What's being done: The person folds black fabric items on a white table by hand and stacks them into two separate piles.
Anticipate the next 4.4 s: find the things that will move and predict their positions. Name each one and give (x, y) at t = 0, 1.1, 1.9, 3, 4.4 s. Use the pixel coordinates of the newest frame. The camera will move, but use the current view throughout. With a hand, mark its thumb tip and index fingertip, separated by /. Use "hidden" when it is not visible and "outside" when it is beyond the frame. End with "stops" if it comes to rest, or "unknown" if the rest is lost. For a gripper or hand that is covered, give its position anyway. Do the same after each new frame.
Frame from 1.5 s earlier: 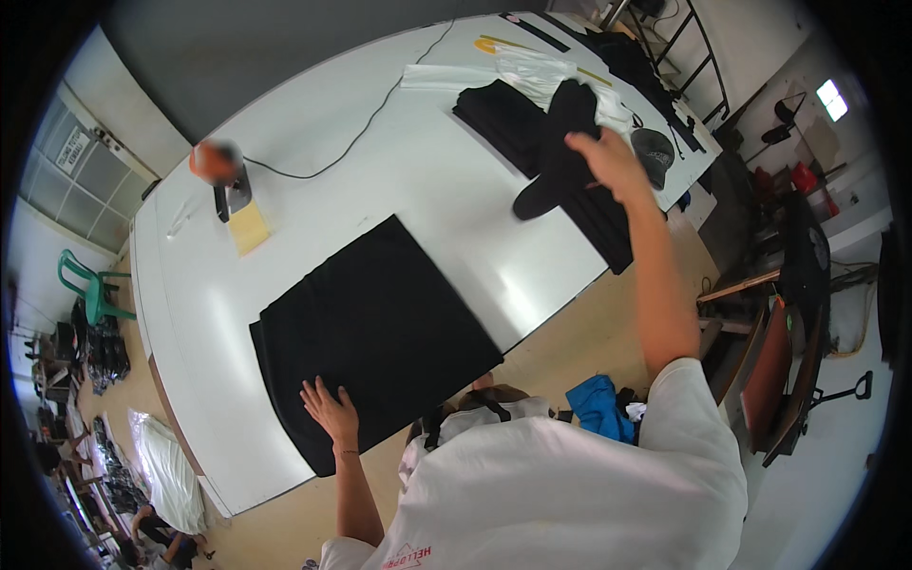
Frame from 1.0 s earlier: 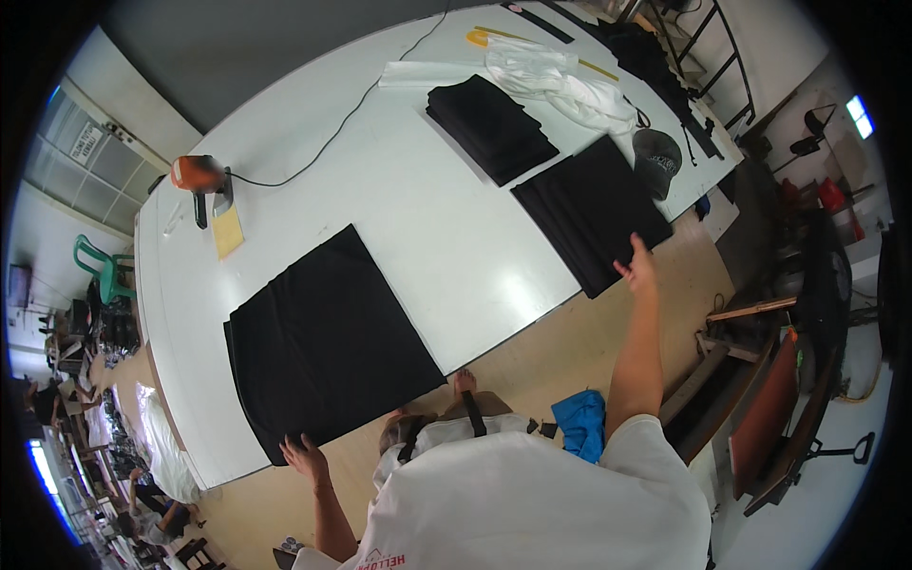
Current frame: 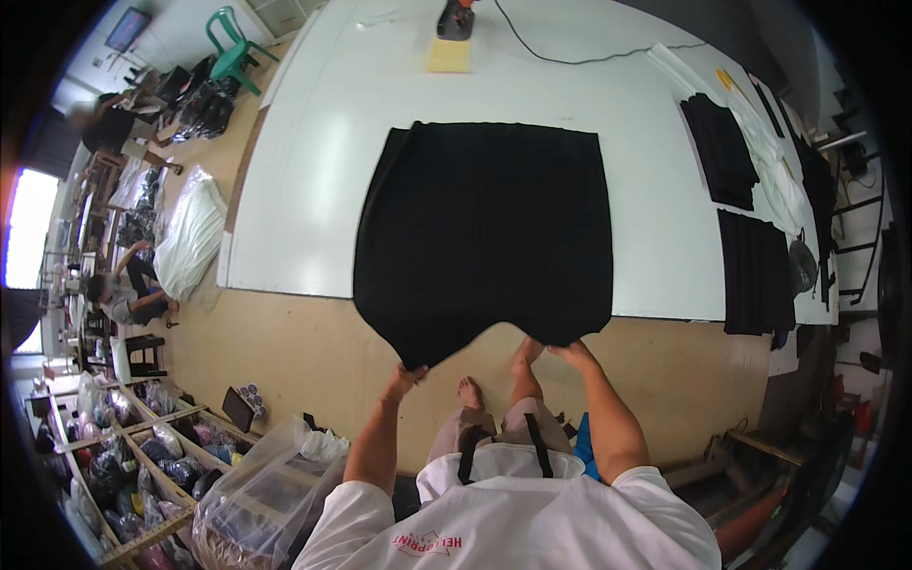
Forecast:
large black fabric piece: (484, 235) (481, 212) (469, 186) (473, 195) (440, 178)
left hand: (427, 368)/(424, 369) (388, 189)/(375, 198) (377, 145)/(378, 151) (372, 255)/(355, 262) (361, 257)/(372, 260)
right hand: (546, 348)/(556, 327) (570, 191)/(590, 185) (592, 163)/(597, 163) (464, 296)/(463, 258) (510, 198)/(517, 199)

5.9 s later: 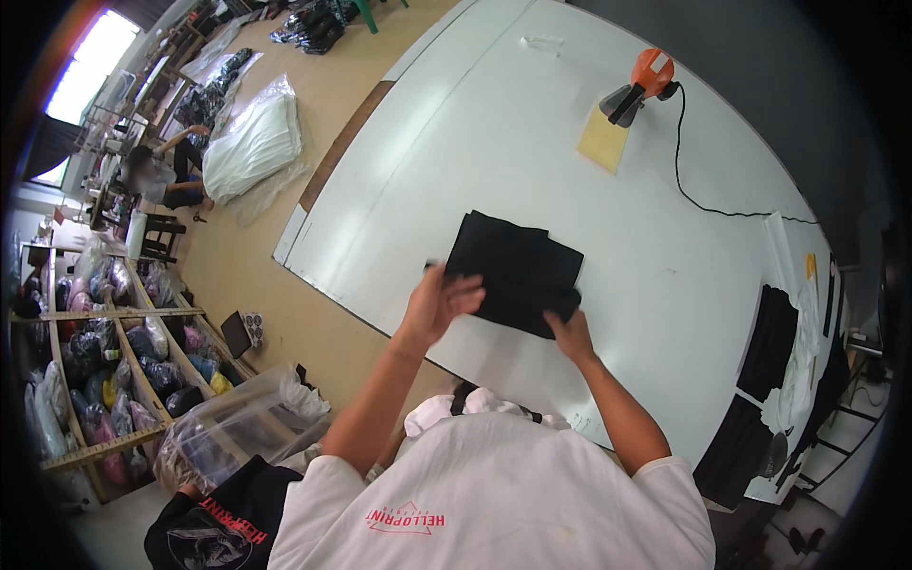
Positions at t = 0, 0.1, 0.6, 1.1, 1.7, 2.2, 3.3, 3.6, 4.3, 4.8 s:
folded black fabric piece: (770, 342) (770, 342) (770, 342) (770, 342) (770, 342) (770, 342) (755, 341) (751, 337) (647, 279) (661, 286)
large black fabric piece: (513, 274) (519, 272) (526, 260) (529, 257) (559, 282) (640, 380) (696, 446) (685, 434) (691, 425) (697, 424)
stack of folded black fabric: (767, 343) (767, 343) (767, 343) (767, 343) (767, 343) (767, 343) (753, 343) (748, 338) (645, 282) (658, 287)
stack of folded black fabric: (730, 453) (730, 453) (730, 453) (730, 453) (730, 453) (730, 453) (699, 445) (693, 435) (702, 430) (708, 425)
left hand: (441, 264)/(464, 271) (465, 237)/(477, 242) (531, 282)/(532, 253) (535, 276)/(533, 244) (534, 306)/(494, 281) (670, 396)/(666, 371) (759, 334)/(739, 314) (753, 328)/(739, 321) (627, 259)/(601, 244) (648, 285)/(627, 255)
right hand: (542, 314)/(544, 310) (556, 282)/(551, 285) (579, 280)/(568, 276) (559, 246)/(574, 224) (583, 308)/(588, 310) (670, 418)/(664, 409) (741, 446)/(733, 449) (732, 435)/(724, 439) (707, 417)/(729, 414) (710, 429)/(722, 425)

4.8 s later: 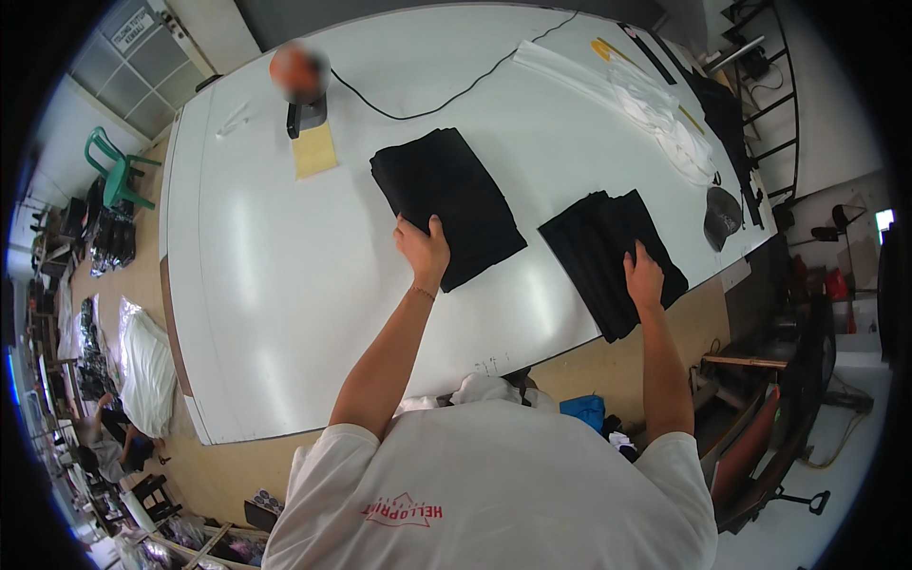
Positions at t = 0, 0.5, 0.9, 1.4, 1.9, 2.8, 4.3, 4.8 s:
folded black fabric piece: (450, 205) (494, 168) (457, 154) (335, 244) (339, 218) (344, 219) hidden hidden
large black fabric piece: (618, 261) (618, 261) (660, 243) (413, 335) (411, 331) (399, 340) (399, 340) hidden
stack of folded black fabric: (447, 209) (493, 171) stops
folded black fabric piece: hidden hidden hidden (612, 257) (612, 257) (624, 257) (431, 332) (400, 335)
left hand: (434, 218)/(399, 214) (482, 170)/(449, 165) (451, 142)/(445, 136) (332, 300)/(306, 295) (346, 262)/(318, 258) (446, 279)/(432, 256) (349, 302)/(371, 303) (387, 356)/(367, 343)
right hand: (626, 257)/(636, 243) (615, 267)/(627, 246) (669, 238)/(678, 231) (443, 353)/(454, 316) (444, 338)/(461, 316) (618, 271)/(633, 251) (425, 346)/(451, 309) (542, 303)/(557, 283)

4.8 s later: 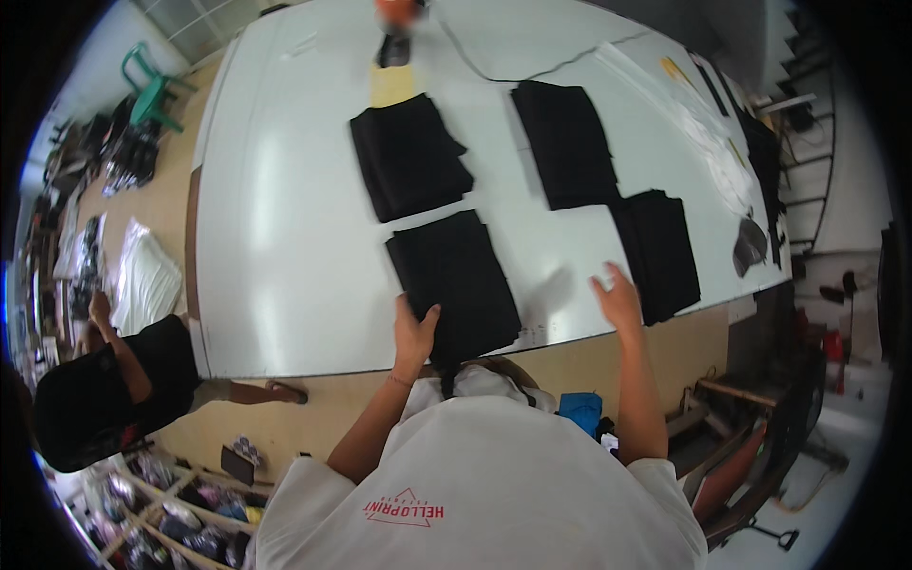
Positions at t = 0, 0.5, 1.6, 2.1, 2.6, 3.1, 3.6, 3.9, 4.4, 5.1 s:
folded black fabric piece: (567, 142) (565, 144) (420, 149) stops
folded black fabric piece: (661, 254) (664, 252) (639, 296) (460, 288) (455, 288) (503, 275) (485, 278) stops
left hand: (434, 305)/(414, 289) (536, 138)/(512, 140) (391, 147)/(380, 143) (431, 276)/(424, 276) (429, 285)/(405, 275) (478, 242)/(465, 236) (510, 287)/(491, 253) (508, 292)/(491, 258) (506, 295)/(491, 260) (494, 288)/(468, 258)
right hand: (594, 282)/(609, 267) (658, 271)/(669, 260) (672, 303)/(686, 290) (452, 336)/(461, 314) (502, 303)/(523, 274) (537, 279)/(564, 261) (549, 283)/(559, 268) (644, 284)/(669, 269) (637, 270)/(653, 262) (636, 256)/(660, 245)

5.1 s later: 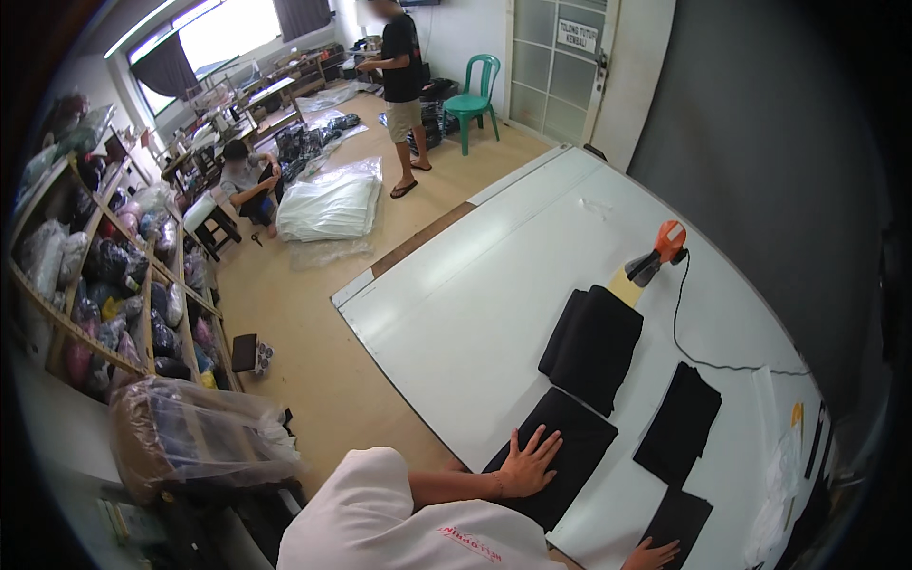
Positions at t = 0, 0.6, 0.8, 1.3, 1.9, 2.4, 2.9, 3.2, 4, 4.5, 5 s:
folded black fabric piece: (675, 529) (675, 529) (675, 529) (675, 529) (675, 529) (675, 529) (675, 529) hidden hidden hidden (690, 556)
left hand: (556, 470)/(562, 438) (596, 412)/(595, 382) (600, 430)/(603, 398) unknown
right hand: (651, 537)/(674, 542) (640, 532)/(665, 538) (640, 531)/(665, 537) (638, 531)/(664, 537) (638, 529)/(662, 538) (636, 530)/(662, 537) (638, 526)/(664, 534) (646, 532)/(667, 539) (656, 527)/(675, 529) (653, 535)/(671, 534) (700, 551)/(708, 551)

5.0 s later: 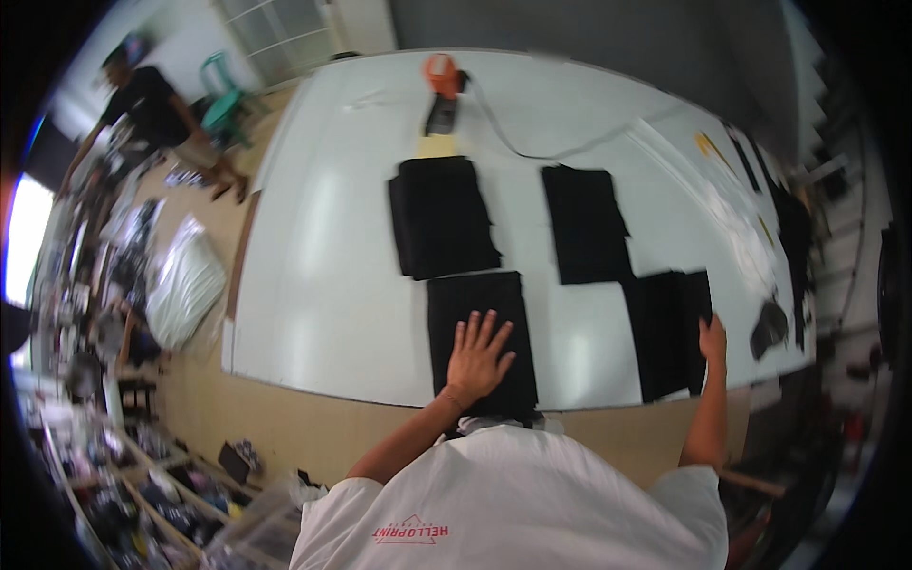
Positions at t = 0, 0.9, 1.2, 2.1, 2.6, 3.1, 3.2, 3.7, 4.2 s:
folded black fabric piece: (691, 331) (631, 352) (586, 354) (476, 342) (475, 343) (471, 334) (471, 334) (471, 334) hidden
folded black fabric piece: hidden hidden (659, 328) (659, 328) (660, 329) (675, 330) (692, 324) (544, 348) (480, 337)
left hand: (510, 355)/(506, 323) (499, 366)/(500, 338) (474, 331)/(502, 329) (454, 365)/(449, 347) (452, 370)/(442, 350) (472, 363)/(470, 339) (530, 358)/(536, 341) (547, 327)/(585, 354) (455, 375)/(466, 376)
right hand: (698, 318)/(707, 311) (653, 336)/(652, 323) (576, 327)/(607, 312) (635, 348)/(653, 338) (641, 342)/(649, 339) (696, 329)/(697, 330) (708, 322)/(708, 323) (568, 354)/(567, 338) (531, 367)/(540, 360)

